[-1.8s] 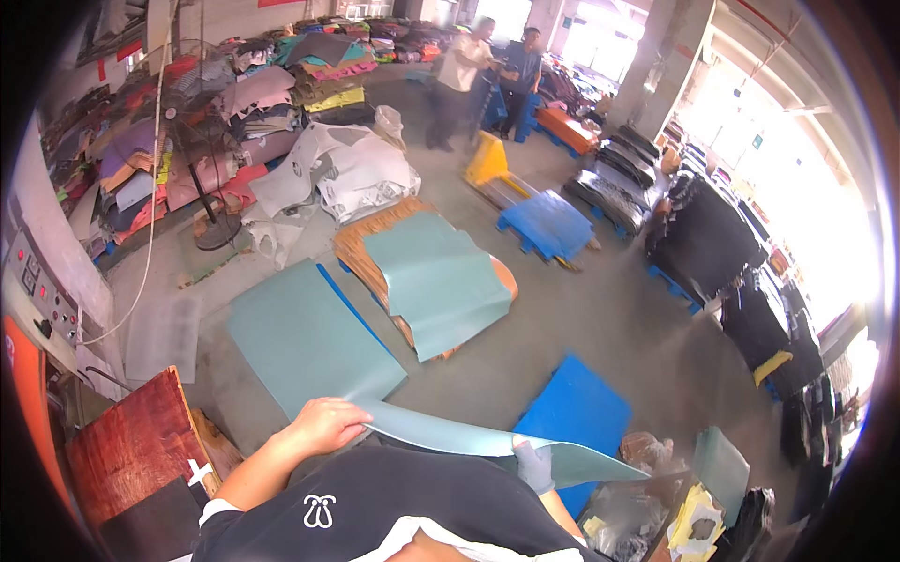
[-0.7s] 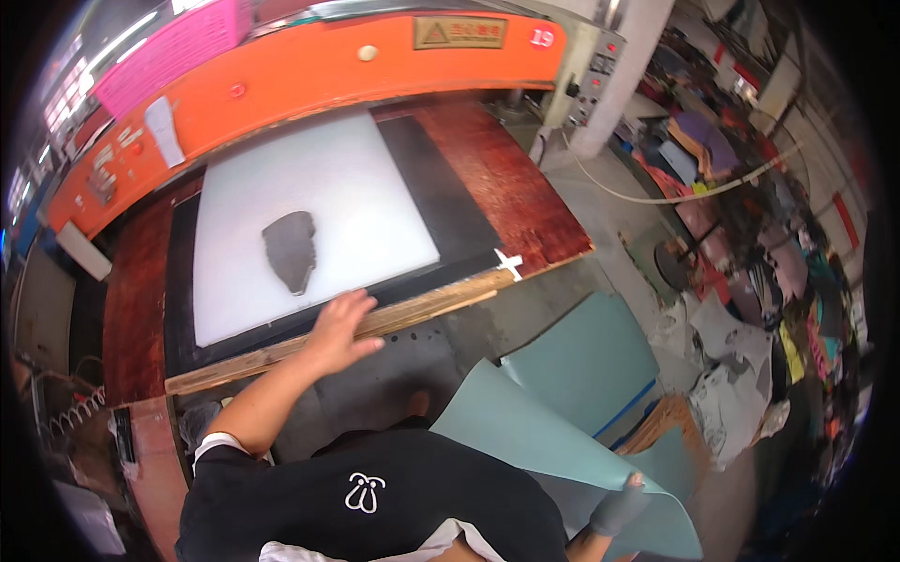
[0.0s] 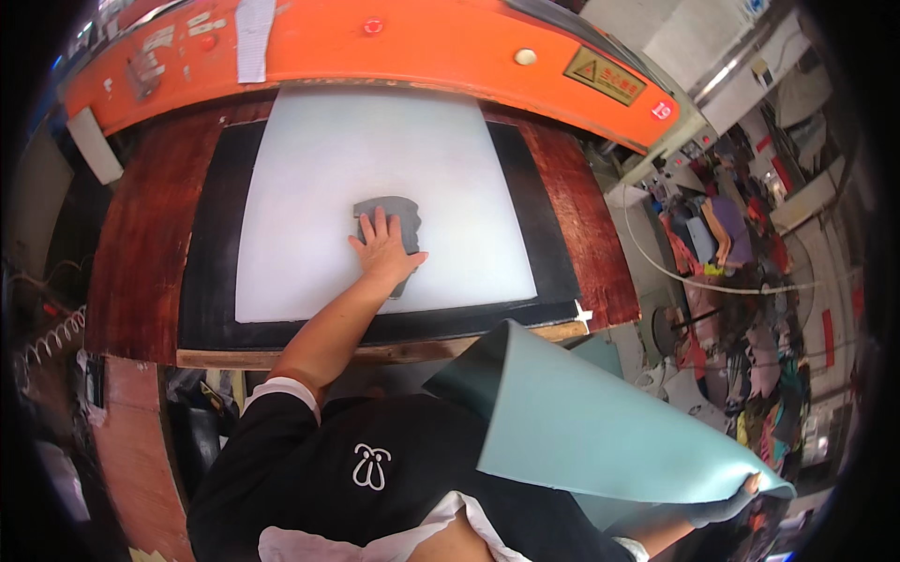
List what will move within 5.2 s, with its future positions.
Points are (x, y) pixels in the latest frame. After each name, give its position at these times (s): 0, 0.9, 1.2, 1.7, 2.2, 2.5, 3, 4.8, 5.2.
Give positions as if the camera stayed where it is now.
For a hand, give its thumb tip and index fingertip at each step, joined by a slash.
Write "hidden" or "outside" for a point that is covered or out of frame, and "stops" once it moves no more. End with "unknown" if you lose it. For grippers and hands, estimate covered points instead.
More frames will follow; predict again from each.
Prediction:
teal leather sheet: (591, 429) (574, 396) (549, 387) (448, 375) (476, 468) (527, 524) outside (468, 329) (431, 287)
gray metal cutting die: (387, 239) (350, 229) (238, 238) (178, 266) stops
left hand: (423, 259)/(391, 218) (358, 228)/(333, 206) (246, 250)/(223, 216) (198, 291)/(174, 259) (299, 377)/(324, 350) (357, 419)/(383, 412) (496, 483)/(511, 484) (350, 226)/(346, 206) (311, 250)/(307, 237)
right hand: (754, 481)/(753, 460) (749, 367)/(737, 350) (755, 304)/(732, 282) (680, 261)/(647, 261) (698, 441)/(681, 427) outside/(681, 543) outside (478, 470)/(475, 470) (540, 432)/(533, 431)

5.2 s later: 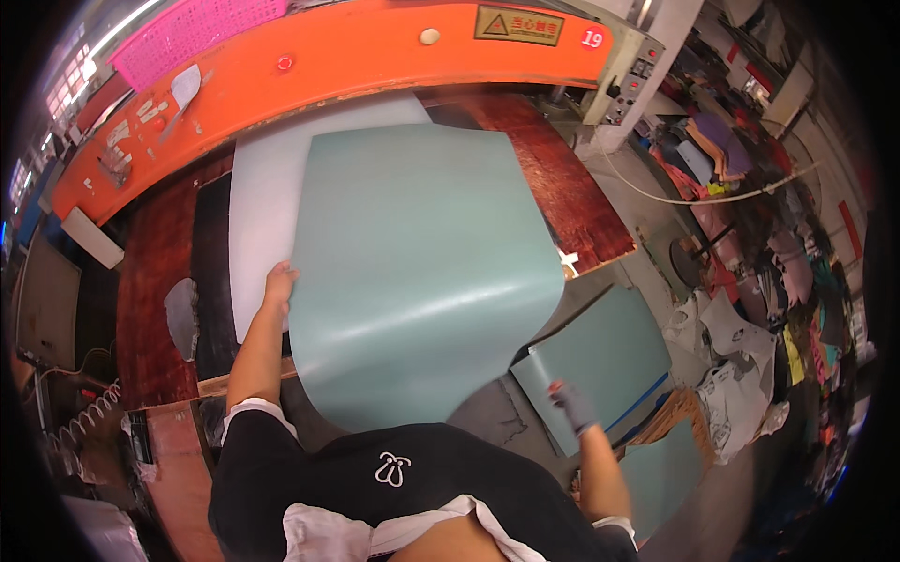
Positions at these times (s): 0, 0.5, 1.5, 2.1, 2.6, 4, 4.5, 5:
teal leather sheet: (415, 274) (407, 243) (400, 239) (386, 221) (341, 233) (341, 213) (340, 226) (336, 217)
left hand: (296, 270)/(291, 260) (299, 273)/(300, 281) (314, 271)/(316, 270) (292, 286)/(298, 283) (235, 217)/(221, 214) (249, 219)/(241, 230) (243, 248)/(241, 254) (262, 304)/(245, 282)
right hand: (555, 390)/(549, 391) (555, 242)/(563, 242) (549, 200)/(549, 204) (538, 194)/(531, 186) (426, 142)/(432, 125) (462, 157)/(472, 158) (474, 169)/(482, 166) (509, 228)/(510, 228)

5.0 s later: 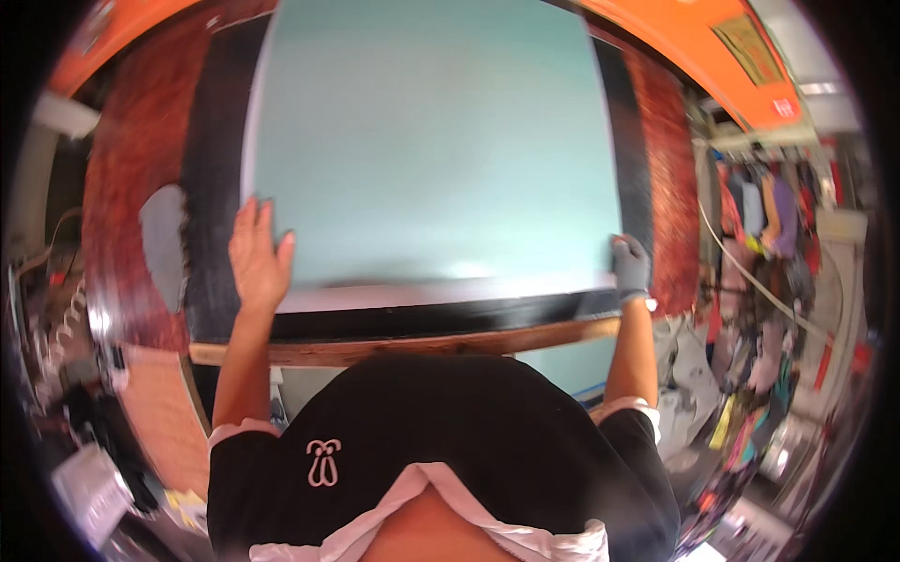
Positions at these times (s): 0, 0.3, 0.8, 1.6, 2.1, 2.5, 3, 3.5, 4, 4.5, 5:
teal leather sheet: (433, 140) (444, 152) (437, 134) (446, 149) (454, 161) (458, 158) (449, 142) (433, 142) (440, 164) (429, 153) (429, 153)
white cutting board: (443, 292) (443, 292) (443, 292) (443, 292) (443, 292) (445, 279) (441, 278) (423, 263) (424, 294) stops
black mat: (629, 148) (629, 148) (629, 148) (629, 148) (629, 148) (616, 169) (616, 162) (627, 149) (632, 174) (612, 199) (607, 163)
left hand: (287, 235)/(265, 201) (282, 222)/(252, 193) (257, 216)/(238, 217) (252, 243)/(241, 245) (382, 320)/(384, 310) (466, 306)/(473, 296) (496, 297)/(494, 296) (514, 302)/(510, 293) (515, 332)/(506, 333) (497, 331)/(496, 328) (314, 324)/(308, 321)
right hand: (617, 240)/(614, 236) (606, 235)/(603, 243) (601, 235)/(598, 237) (615, 249)/(613, 240) (627, 284)/(640, 277) (648, 245)/(640, 248) (614, 263)/(602, 266) (623, 257)/(617, 269) (616, 289)/(614, 290) (638, 300)/(628, 301) (634, 272)/(641, 260)

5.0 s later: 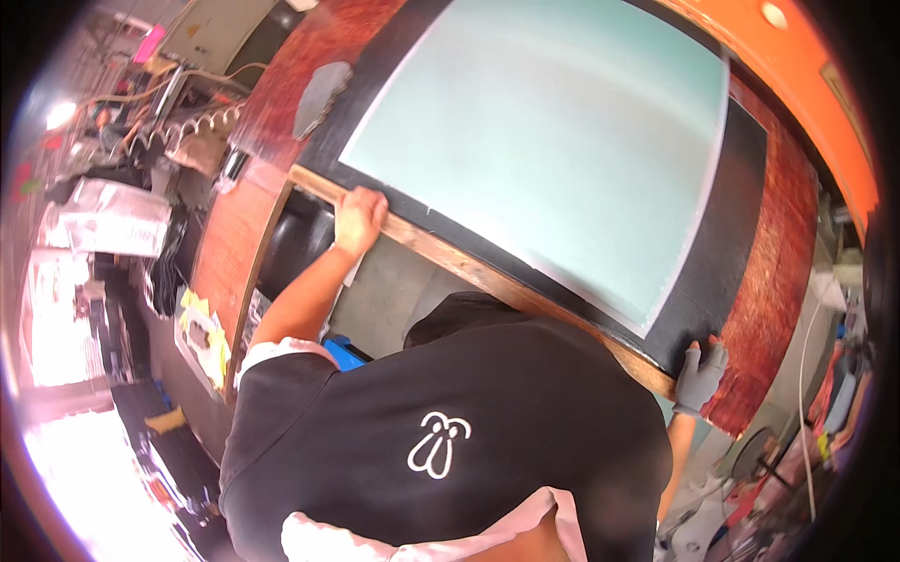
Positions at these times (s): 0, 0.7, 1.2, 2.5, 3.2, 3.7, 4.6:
teal leather sheet: (555, 148) (555, 148) (555, 148) (559, 131) (548, 113) (546, 115) (550, 102)
white cutting board: (485, 239) (485, 239) (485, 239) (500, 238) (494, 228) (497, 219) (504, 231)
black mat: (724, 239) (722, 222) (731, 211) stops
left hand: (384, 203)/(381, 201) (355, 173)/(334, 148) (336, 143)/(334, 137) (367, 173)/(369, 122) (376, 175)/(373, 127) (383, 169)/(383, 127) (420, 148)/(409, 109)
right hand: (696, 345)/(709, 337) (627, 344)/(659, 330) (640, 338)/(674, 324) (666, 329)/(691, 318) (698, 296)/(692, 291) (688, 291)/(682, 305) (678, 295)/(678, 310)

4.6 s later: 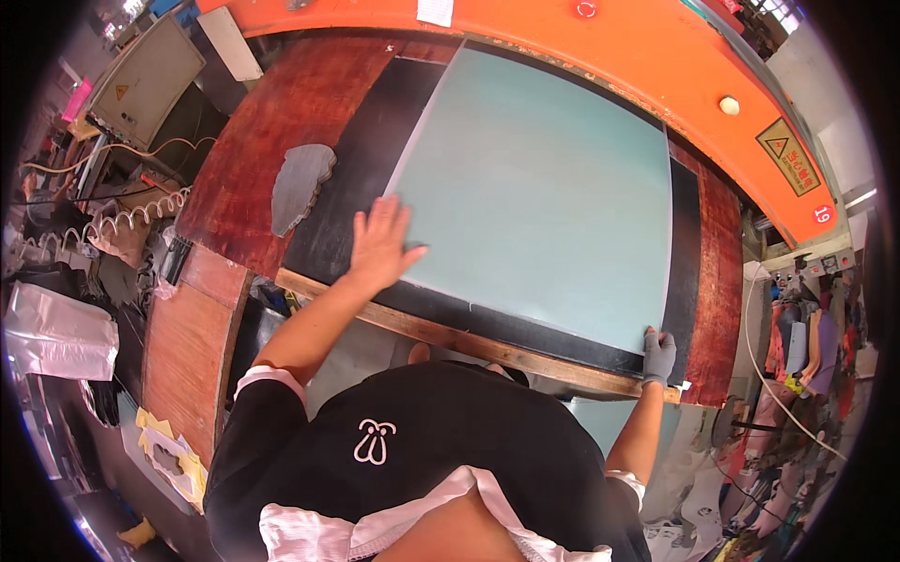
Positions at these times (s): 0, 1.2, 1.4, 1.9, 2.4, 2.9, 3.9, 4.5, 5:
gray metal cutting die: (301, 185) (309, 183) (310, 180) (430, 196) (469, 214) (426, 201) stops
left hand: (420, 249)/(404, 208) (329, 193)/(299, 161) (324, 193)/(302, 159) (409, 229)/(448, 183) (464, 252)/(486, 203) (397, 400)/(443, 430) (286, 506)/(378, 533) outside/(582, 551) (461, 515)/(510, 540)
right hand: (650, 331)/(650, 341) (624, 335)/(640, 329) (598, 326)/(611, 323) (600, 323)/(610, 325) (596, 326)/(603, 326) (606, 325)/(615, 320) stops

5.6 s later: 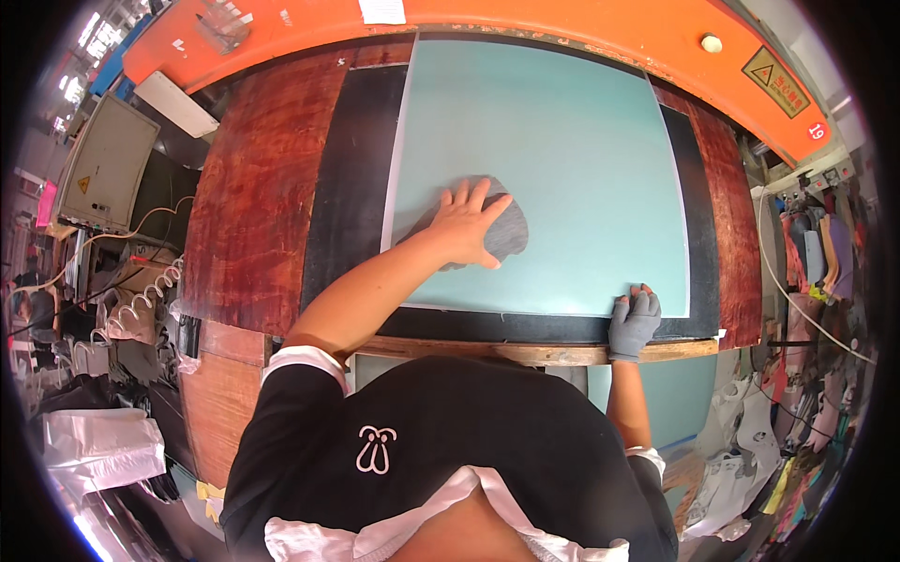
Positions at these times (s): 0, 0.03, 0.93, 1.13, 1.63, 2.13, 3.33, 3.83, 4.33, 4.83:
gray metal cutting die: (481, 225) (481, 225) (447, 224) (446, 223) (449, 221) (443, 216) (448, 211) (445, 205) (445, 205) (448, 190)
white cutting board: (534, 313) (534, 313) (534, 313) (534, 313) (534, 313) (534, 313) (534, 313) (534, 313) (534, 313) (543, 278)
wood-edged sliding tray: (506, 353) (506, 353) (506, 353) (506, 353) (506, 353) (506, 353) (506, 353) (506, 353) (509, 333) (520, 283)
left hand: (486, 267)/(502, 200) (486, 267)/(503, 201) (457, 198)/(420, 157) (446, 177)/(430, 153) (431, 156)/(439, 153) (429, 155)/(439, 147) (433, 141)/(447, 140) (407, 172)/(410, 164) (393, 312)/(390, 310) (395, 272)/(384, 284)
right hand: (625, 301)/(633, 296) (625, 300)/(633, 295) (621, 293)/(630, 286) (553, 293)/(570, 270) (448, 294)/(473, 236) (447, 291)/(467, 237) (454, 289)/(473, 233) (478, 288)/(497, 240) (566, 322)/(575, 314) (578, 285)/(584, 288)

